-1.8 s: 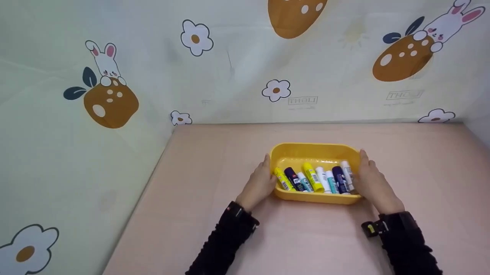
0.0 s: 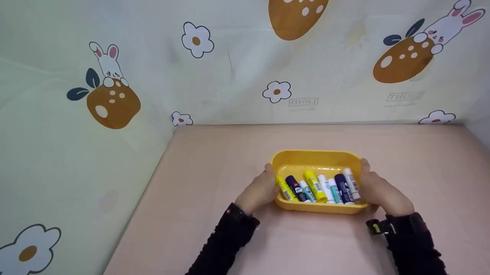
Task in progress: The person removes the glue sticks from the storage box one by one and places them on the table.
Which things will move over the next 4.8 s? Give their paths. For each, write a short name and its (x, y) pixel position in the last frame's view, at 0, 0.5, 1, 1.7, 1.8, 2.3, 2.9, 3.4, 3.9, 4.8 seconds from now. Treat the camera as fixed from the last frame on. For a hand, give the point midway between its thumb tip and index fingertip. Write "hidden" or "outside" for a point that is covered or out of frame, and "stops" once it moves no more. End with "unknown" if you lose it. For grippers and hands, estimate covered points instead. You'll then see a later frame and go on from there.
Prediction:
white glue stick: (351, 184) (351, 184) (351, 184) (351, 184) hidden hidden hidden hidden hidden (363, 190)
right hand: (359, 178) (363, 183) (360, 180) (339, 181) (338, 183) (338, 186) (342, 190) (343, 189) (342, 192) (346, 183)

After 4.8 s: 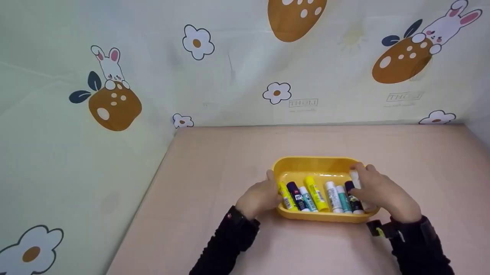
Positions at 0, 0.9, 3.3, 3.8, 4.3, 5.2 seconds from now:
white glue stick: (360, 187) (382, 190) hidden (388, 202) hidden hidden
right hand: (347, 183) (372, 183) unknown

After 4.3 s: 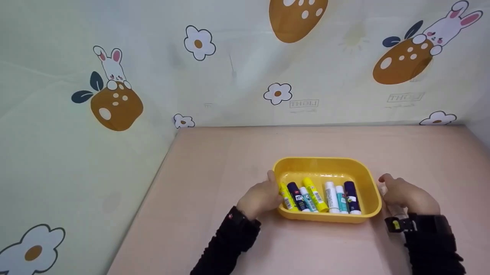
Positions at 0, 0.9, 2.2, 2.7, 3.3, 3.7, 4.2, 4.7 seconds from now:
dark purple glue stick: (352, 198) (352, 198) (352, 198) (350, 196) (350, 196) (355, 192) (369, 187) (386, 186)

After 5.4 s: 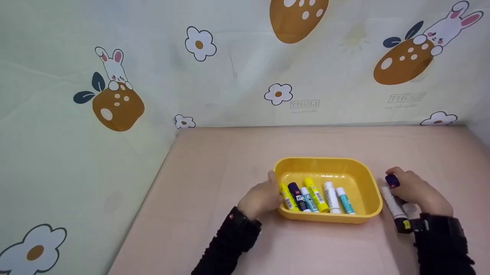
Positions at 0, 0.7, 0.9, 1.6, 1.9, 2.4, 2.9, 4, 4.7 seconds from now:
dark purple glue stick: (399, 192) (397, 195) (397, 196) (395, 201) stops
teal and white glue stick: (345, 201) (345, 201) (345, 201) (345, 201) (345, 201) (345, 201) (340, 200) (349, 194) (379, 181)
right hand: (387, 186) (388, 189) (389, 188) (361, 169) (340, 182) (333, 193) (327, 191) (337, 190) (366, 177)

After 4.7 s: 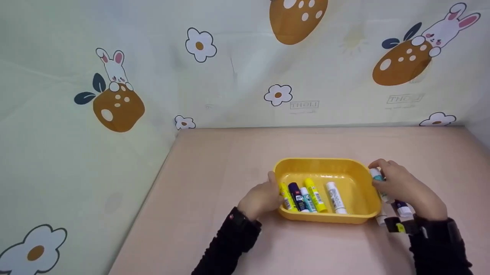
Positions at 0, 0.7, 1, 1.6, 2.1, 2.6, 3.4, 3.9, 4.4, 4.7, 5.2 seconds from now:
teal and white glue stick: (379, 181) (395, 186) (396, 187) (392, 190) (391, 189) (389, 189) hidden hidden hidden hidden hidden
left hand: (273, 188) (272, 187) (272, 187) (272, 188) (272, 187) (272, 187) (273, 188) (273, 189) (293, 181) (294, 192) (298, 195)
right hand: (366, 177) (387, 184) (386, 185) (379, 189) unknown

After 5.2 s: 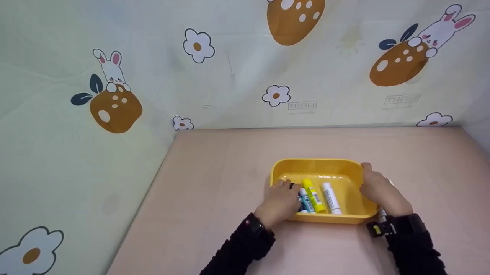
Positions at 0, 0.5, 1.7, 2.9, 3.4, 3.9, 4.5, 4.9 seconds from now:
dark purple glue stick: (296, 198) (304, 203) (314, 208) (306, 196) (280, 173) (251, 185) (249, 204) (243, 204)
left hand: (296, 196) (295, 196) (296, 211) (298, 191) (266, 161) (248, 169) (250, 195) (244, 197)

